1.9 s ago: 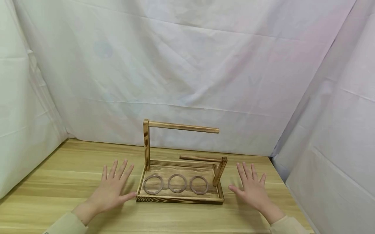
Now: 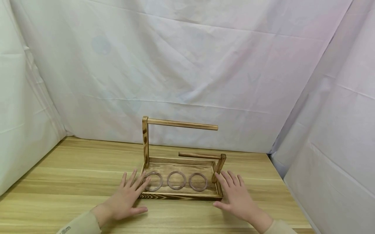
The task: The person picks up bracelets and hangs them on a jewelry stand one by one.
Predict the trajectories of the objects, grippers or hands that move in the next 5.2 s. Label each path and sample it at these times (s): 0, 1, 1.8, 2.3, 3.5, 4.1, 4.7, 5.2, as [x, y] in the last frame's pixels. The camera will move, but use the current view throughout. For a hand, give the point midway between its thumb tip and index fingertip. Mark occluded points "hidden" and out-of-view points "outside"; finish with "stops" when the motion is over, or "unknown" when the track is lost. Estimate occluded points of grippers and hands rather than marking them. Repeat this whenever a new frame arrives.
right hand: [215, 190] [195, 180] [191, 179] [191, 179] [192, 182] [191, 183] [192, 179] [192, 178]

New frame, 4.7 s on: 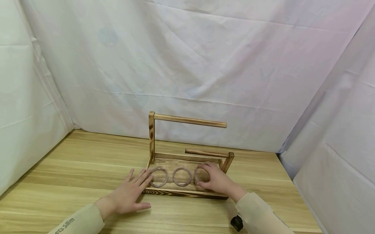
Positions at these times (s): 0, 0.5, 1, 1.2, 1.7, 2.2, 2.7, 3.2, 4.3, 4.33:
translucent pale purple bangle: [203, 177] [203, 176] [205, 176] [206, 176] [210, 175] [216, 168] [223, 159] [231, 146] [230, 132] [230, 131]
right hand: [198, 177] [198, 176] [200, 177] [200, 177] [206, 175] [216, 167] [223, 155] [233, 141] [232, 127] [232, 127]

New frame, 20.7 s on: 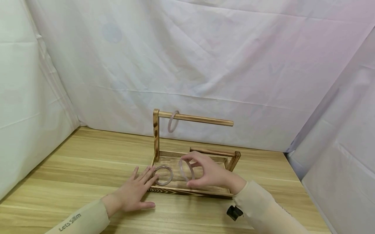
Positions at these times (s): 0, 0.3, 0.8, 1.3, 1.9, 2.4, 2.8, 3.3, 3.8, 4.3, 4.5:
translucent pale purple bangle: [186, 171] [187, 169] [192, 165] [198, 160] [205, 153] [213, 149] [220, 146] [232, 140] [236, 136] [235, 132] [235, 131]
right hand: [183, 172] [185, 170] [190, 167] [196, 160] [204, 154] [213, 148] [221, 145] [233, 139] [237, 135] [237, 130] [236, 128]

